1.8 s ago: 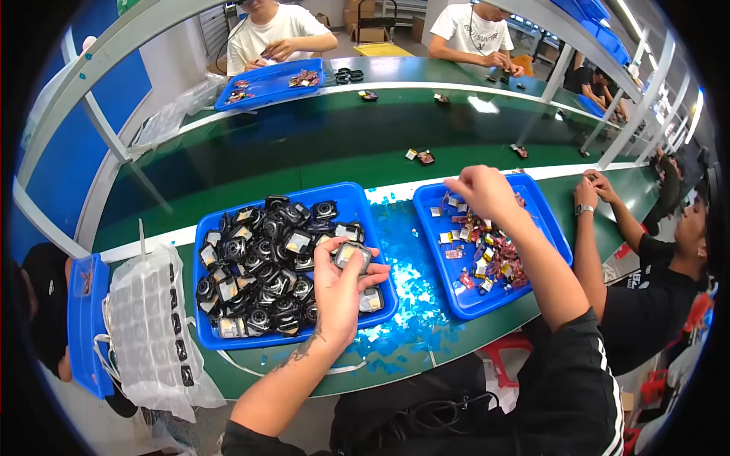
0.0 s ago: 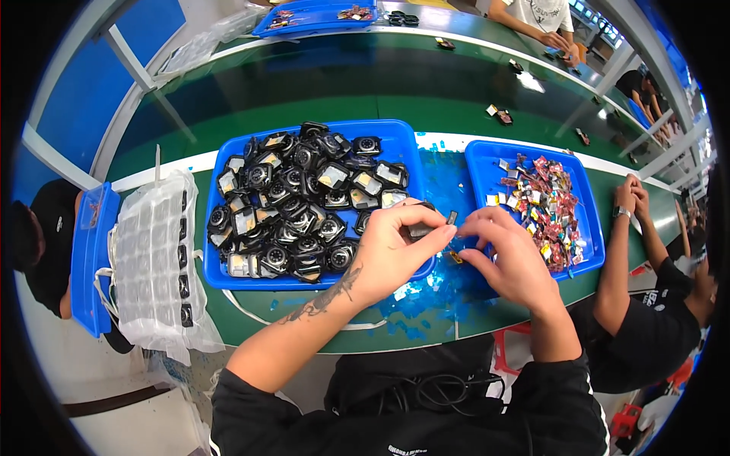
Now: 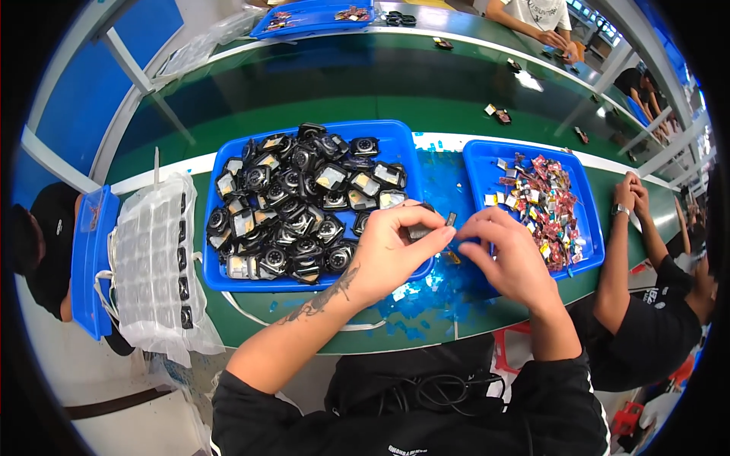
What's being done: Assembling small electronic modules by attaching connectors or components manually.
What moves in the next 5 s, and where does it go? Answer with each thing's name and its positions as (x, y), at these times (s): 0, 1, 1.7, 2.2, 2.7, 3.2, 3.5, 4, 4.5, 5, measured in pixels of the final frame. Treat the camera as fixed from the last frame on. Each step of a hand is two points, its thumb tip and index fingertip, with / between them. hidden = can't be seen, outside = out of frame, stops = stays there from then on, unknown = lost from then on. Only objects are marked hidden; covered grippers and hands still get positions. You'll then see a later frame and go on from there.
black plastic housing with screen: (417, 226) (456, 212) (463, 217) (452, 204) (454, 235) (457, 221) (454, 227) (466, 232) (439, 217) (446, 110)
red circuit board with battery: (449, 231) (455, 240) (466, 249) (463, 234) (469, 244) (462, 235) (464, 234) (468, 237) (440, 229) (441, 113)
left hand: (448, 240)/(447, 236) (442, 236)/(448, 193) (445, 246)/(455, 205) (439, 225)/(442, 180) (451, 256)/(460, 241) (450, 248)/(459, 217) (450, 248)/(458, 214) (451, 248)/(462, 211) (444, 238)/(439, 190) outside
right hand: (472, 242)/(473, 231) (458, 232)/(455, 217) (457, 232)/(469, 229) (477, 258)/(484, 243) (479, 240)/(479, 236) (462, 239)/(481, 225) (464, 238)/(486, 230) (461, 241)/(480, 224) (452, 230)/(462, 196) (445, 122)/(456, 108)

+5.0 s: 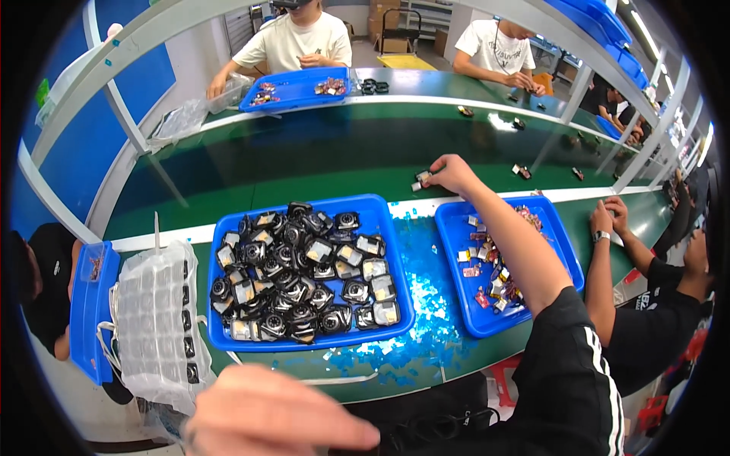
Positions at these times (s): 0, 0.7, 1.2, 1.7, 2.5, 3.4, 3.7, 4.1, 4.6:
black plastic housing with screen: (425, 178) (482, 189) stops
red circuit board with battery: (421, 181) (477, 187) stops
black plastic housing with screen: hidden (351, 219) (367, 208) (392, 259) (404, 299) (408, 305) (409, 305) (402, 300) (401, 300)
red circuit board with battery: hidden hidden hidden (491, 236) (446, 290) (444, 290) (445, 288) (439, 282) (434, 279)
left hand: outside (69, 320)/(42, 229) (322, 189)/(336, 183) (387, 244)/(390, 239) (439, 305)/(440, 295) (439, 302)/(439, 292) (438, 300)/(437, 290) (434, 293)/(434, 284) (431, 289)/(432, 283)
right hand: (427, 186)/(437, 172) (356, 230)/(356, 217) (371, 221)/(374, 205) (487, 239)/(487, 228) (449, 299)/(447, 284) (449, 285)/(455, 278) (448, 281)/(453, 274) (447, 284)/(453, 279) (456, 282)/(457, 280)

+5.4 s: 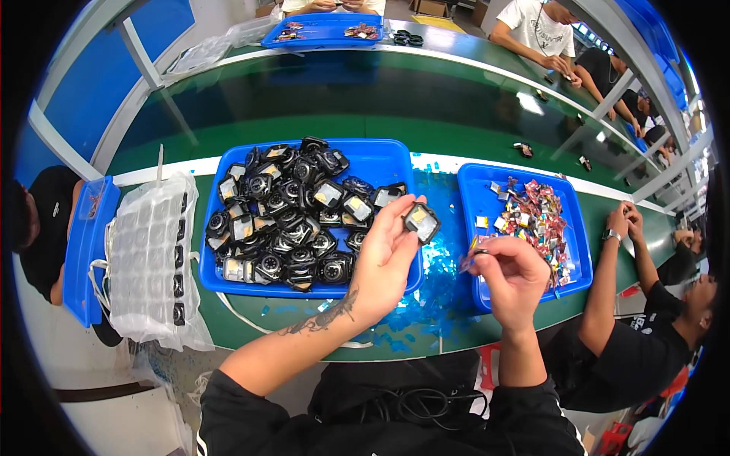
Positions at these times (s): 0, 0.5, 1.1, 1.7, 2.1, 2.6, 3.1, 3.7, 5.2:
black plastic housing with screen: (421, 222) (448, 230) (454, 234) (453, 238) (457, 235) (460, 253) (459, 260) (453, 254) (462, 136)
red circuit board with battery: (470, 260) (447, 262) (452, 269) (449, 269) (457, 265) (466, 278) (468, 282) (467, 266) (466, 133)
left hand: (414, 235)/(412, 197) (436, 254)/(443, 220) (438, 259)/(445, 223) (435, 259)/(441, 223) (433, 261)/(452, 231) (445, 278)/(460, 257) (442, 282)/(454, 266) (447, 275)/(457, 256) (444, 283)/(443, 227)
right hand: (475, 256)/(482, 248) (449, 248)/(451, 237) (451, 251)/(454, 242) (448, 244)/(473, 238) (461, 273)/(463, 252) (475, 281)/(471, 266) (473, 282)/(471, 275) (465, 273)/(477, 257) (459, 131)/(470, 121)

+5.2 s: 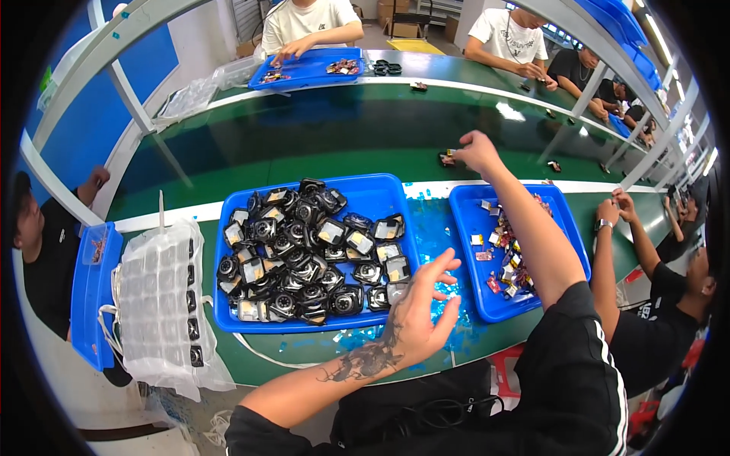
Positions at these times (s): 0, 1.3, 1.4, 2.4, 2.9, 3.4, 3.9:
black plastic housing with screen: (447, 158) (488, 166) stops
red circuit board with battery: (451, 155) (489, 164) stops
black plastic housing with screen: hidden (411, 260) (409, 259) (430, 272) (416, 261) (426, 262) (433, 260)
red circuit board with battery: hidden (503, 240) (508, 240) (458, 283) (448, 270) (463, 271) (440, 277)
left hand: (448, 300)/(440, 250) (411, 256)/(412, 238) (411, 258)/(411, 236) (454, 298)/(453, 291) (443, 281)/(443, 274) (436, 274)/(440, 248) (431, 274)/(432, 246)
right hand: (444, 154)/(454, 142) (505, 247)/(510, 246) (510, 243)/(514, 241) (462, 284)/(469, 277) (463, 280)/(463, 271) (478, 268)/(484, 260) (444, 278)/(446, 268)

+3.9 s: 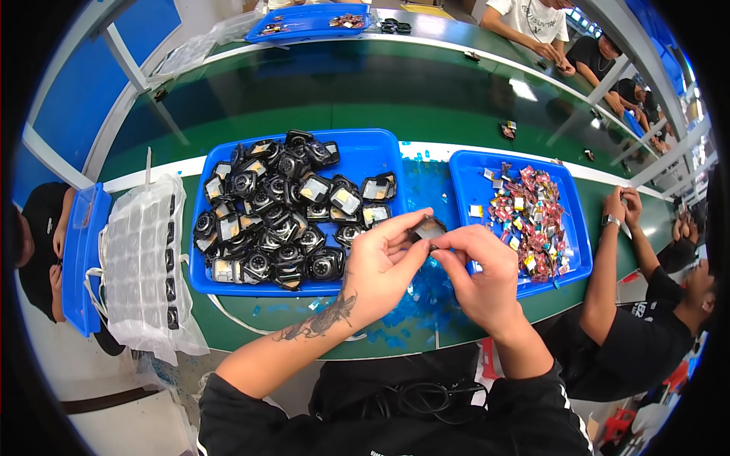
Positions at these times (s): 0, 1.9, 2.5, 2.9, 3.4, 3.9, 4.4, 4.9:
black plastic housing with screen: (429, 229) (452, 245) (456, 244) (449, 245) (442, 241) (438, 120) (454, 123) (485, 129)
red circuit board with battery: (435, 250) (468, 263) (465, 258) (453, 255) (444, 252) (436, 131) (451, 130) (483, 128)
black plastic housing with screen: (379, 187) (379, 187) (379, 187) (379, 187) (379, 187) (379, 187) (379, 187) (384, 202)
left hand: (425, 245)/(429, 213) (435, 267)/(452, 252) (444, 266)/(454, 241) (443, 264)/(452, 228) (440, 258)/(440, 223) (427, 249)/(399, 182) (448, 303)/(479, 278) (360, 199)/(352, 177)
right hand: (439, 252)/(443, 241) (477, 260)/(485, 237) (459, 264)/(477, 227) (457, 260)/(480, 221) (448, 256)/(463, 212) (446, 135)/(453, 109) (417, 141)/(419, 117) (395, 225)/(380, 178)

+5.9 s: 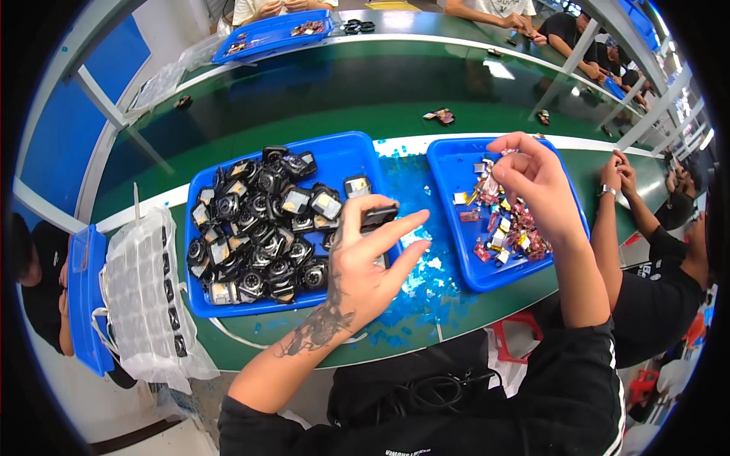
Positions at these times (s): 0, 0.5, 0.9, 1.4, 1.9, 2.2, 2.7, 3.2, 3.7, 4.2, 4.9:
black plastic housing with screen: (379, 215) (384, 216) (341, 206) (397, 225) (393, 226) (390, 228) (402, 227) (419, 216) (427, 219) (427, 227) (406, 209)
red circuit board with battery: (490, 182) (451, 235) (396, 238) (435, 249) (428, 235) (420, 232) (445, 216) (418, 239) (424, 249) (434, 270) (421, 243)
left hand: (416, 251)/(417, 216) (424, 251)/(422, 244) (364, 200)/(371, 195) (427, 263)/(426, 246) (425, 254)/(425, 241) (421, 240)/(423, 233) (412, 236)/(413, 203) (411, 237)/(417, 200) (420, 243)/(430, 204) (417, 252)/(429, 211) (400, 223)/(408, 188)
right hand: (494, 168)/(490, 152) (441, 231)/(435, 228) (428, 255)/(423, 238) (442, 244)/(441, 230) (440, 234)/(446, 231) (443, 229)/(436, 216) (472, 223)/(472, 211) (426, 230)/(426, 220) (431, 238)/(433, 229) (428, 245)/(441, 243) (440, 266)/(438, 240)

